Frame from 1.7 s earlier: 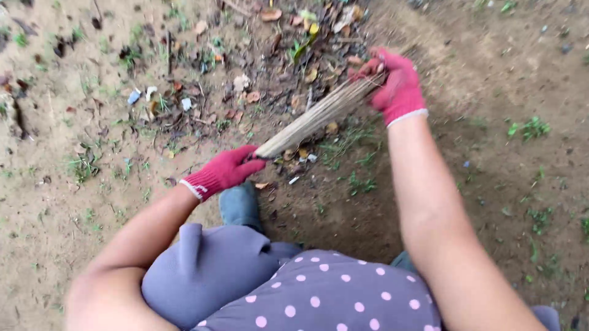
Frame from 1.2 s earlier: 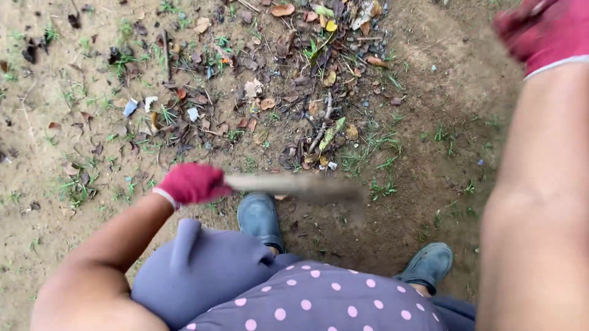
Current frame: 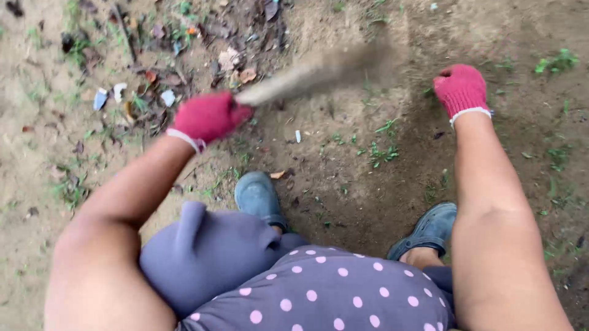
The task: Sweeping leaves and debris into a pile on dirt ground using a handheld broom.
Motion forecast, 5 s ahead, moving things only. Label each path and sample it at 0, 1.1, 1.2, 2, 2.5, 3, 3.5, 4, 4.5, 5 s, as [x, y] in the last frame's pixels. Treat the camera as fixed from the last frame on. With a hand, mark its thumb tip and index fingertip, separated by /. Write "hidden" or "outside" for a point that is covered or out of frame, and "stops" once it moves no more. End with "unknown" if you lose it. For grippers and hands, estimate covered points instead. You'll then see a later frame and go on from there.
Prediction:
handheld stick broom: [304, 79] [298, 53] [346, 125] [251, 1] [114, 142] [9, 101] outside outside outside outside
pile of dry leaves and debris: [202, 51] [201, 37] [205, 43] outside outside outside outside outside outside outside
left hand: [250, 111]/[230, 110] [249, 105]/[230, 100] [293, 131]/[277, 123] [256, 103]/[230, 64] [180, 190]/[158, 176] [89, 158]/[61, 149] [9, 154]/outside outside [36, 74]/outside [91, 81]/[43, 48]
right hand: [438, 80]/[441, 75] [457, 94]/[462, 90] [478, 103]/[483, 101] [394, 82]/[403, 63] [302, 128]/[302, 97] [244, 116]/[241, 85] [214, 100]/[212, 59] [211, 96]/[213, 56] [214, 92]/[217, 52] [234, 72]/[221, 48]

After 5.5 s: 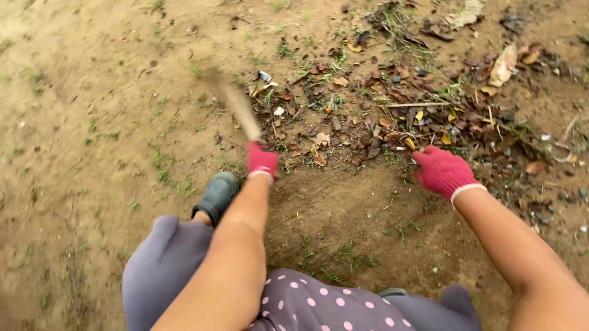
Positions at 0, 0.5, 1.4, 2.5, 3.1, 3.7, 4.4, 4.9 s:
handheld stick broom: [237, 108] [248, 78] [340, 134] [328, 165] [271, 103] [335, 63] [489, 85] [525, 130]
pile of dry leaves and debris: [414, 106] [414, 106] [430, 112] [431, 113] [438, 100] [436, 86] [448, 82] [454, 89]
left hand: [269, 153]/[264, 150] [278, 125]/[262, 113] [321, 227]/[308, 198] [327, 240]/[312, 220] [282, 163]/[269, 149] [319, 140]/[315, 118] [450, 135]/[437, 138] [468, 175]/[453, 165]
right hand: [414, 173]/[416, 154] [404, 182]/[414, 160] [391, 182]/[404, 162] [399, 158]/[418, 138] [368, 175]/[374, 155] [410, 135]/[420, 117] outside outside

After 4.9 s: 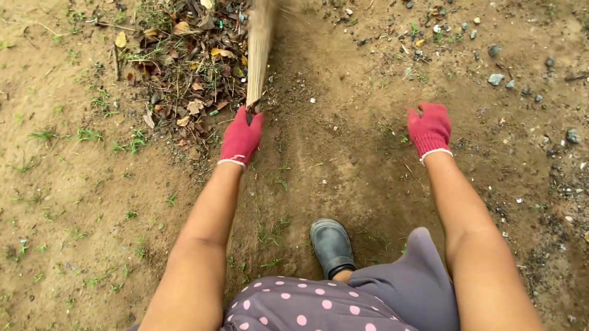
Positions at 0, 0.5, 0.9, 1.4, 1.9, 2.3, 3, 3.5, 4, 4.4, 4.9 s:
handheld stick broom: [260, 55] [209, 50] [244, 118] [194, 71] [147, 54] [261, 90] [569, 132] [416, 66] [516, 121] [451, 53] [418, 32]
pile of dry leaves and debris: [193, 64] [174, 63] [178, 70] [157, 66] [139, 47] [138, 18] stops
left hand: [262, 116]/[253, 117] [217, 116]/[209, 116] [203, 164]/[193, 161] [186, 139]/[184, 149] [146, 121]/[138, 132] [239, 146]/[229, 152] [326, 169]/[319, 157] [318, 169]/[310, 161] [317, 166]/[310, 156] [323, 170]/[316, 163] [319, 159]/[309, 152]
right hand: [411, 109]/[422, 101] [388, 131]/[397, 122] [347, 126]/[354, 116] [347, 147]/[354, 136] [353, 140]/[359, 129] [367, 156]/[374, 147] [489, 166]/[542, 156] [399, 141]/[415, 105] [470, 162]/[500, 152] [424, 111]/[452, 81] [400, 99]/[423, 71]

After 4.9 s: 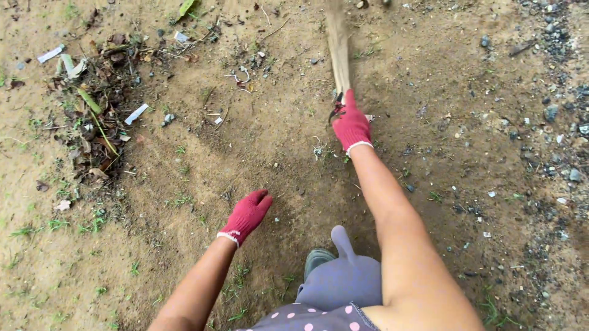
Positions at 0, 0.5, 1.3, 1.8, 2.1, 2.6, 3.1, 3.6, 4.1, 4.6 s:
handheld stick broom: [339, 53] [426, 30] [518, 47] [472, 55] [407, 18] [277, 6] [326, 88] [269, 88] [169, 67] [97, 62]
pile of dry leaves and debris: [94, 115] [94, 115] [94, 115] [94, 115] [94, 115] [94, 115] [94, 115] [94, 115] [94, 115] [107, 103]
left hand: [271, 198]/[265, 191] [310, 128]/[301, 121] [323, 117]/[318, 114] [331, 121]/[326, 119] [317, 121]/[314, 119] [275, 123]/[274, 123] [296, 149]/[284, 146] [255, 148]/[254, 163] [197, 109]/[204, 121] [109, 103]/[122, 117]
right hand: [344, 117]/[357, 87] [395, 93]/[420, 70] [454, 87]/[492, 75] [439, 106]/[476, 88] [392, 78]/[408, 53] [298, 60]/[294, 35] [356, 73]/[351, 82] [388, 99]/[394, 96] [354, 100]/[362, 93] [277, 124]/[278, 107]

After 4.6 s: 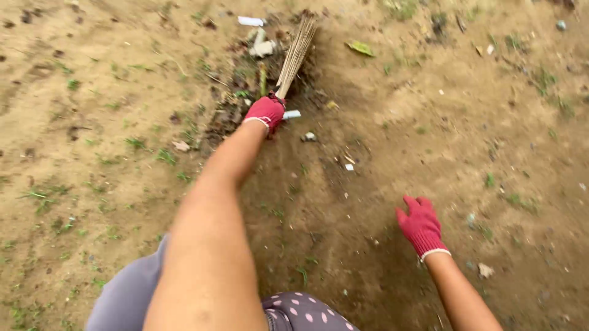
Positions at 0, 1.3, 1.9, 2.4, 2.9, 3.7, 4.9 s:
handheld stick broom: [294, 60] [289, 161] [235, 114] [237, 149] [221, 151] [314, 117] [547, 79]
pile of dry leaves and debris: [258, 83] [230, 72] [211, 91] [221, 102] [249, 92] [250, 55] [250, 55]
left hand: [277, 97]/[273, 112] [239, 180]/[233, 178] [202, 165]/[193, 173] [213, 210]/[220, 202] [149, 217]/[155, 217] [223, 131]/[227, 133] [363, 105]/[358, 105]
right hand: [398, 207]/[408, 192] [332, 210]/[343, 199] [332, 221]/[344, 209] [251, 206]/[259, 174] [266, 196]/[254, 176] [309, 167]/[332, 143] [505, 110]/[523, 100]

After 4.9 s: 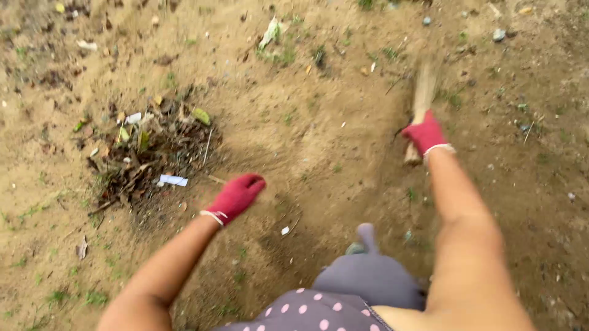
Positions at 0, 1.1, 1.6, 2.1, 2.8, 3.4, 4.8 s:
handheld stick broom: [422, 97] [294, 65] [401, 20] [326, 10] [231, 98] [266, 111] [59, 156]
pile of dry leaves and debris: [147, 152] [147, 152] [147, 152] [147, 152] [142, 136] [140, 142] [153, 150]
left hand: [263, 183]/[261, 180] [297, 170]/[294, 172] [302, 133]/[280, 124] [304, 131]/[282, 122] [288, 129]/[279, 119] [280, 169]/[277, 172] [69, 213]/[67, 208]
right hand: [399, 134]/[412, 118] [329, 103]/[330, 76] [402, 59]/[411, 36] [352, 46]/[353, 19] [275, 126]/[268, 101] [329, 136]/[334, 131] [236, 188]/[246, 161]

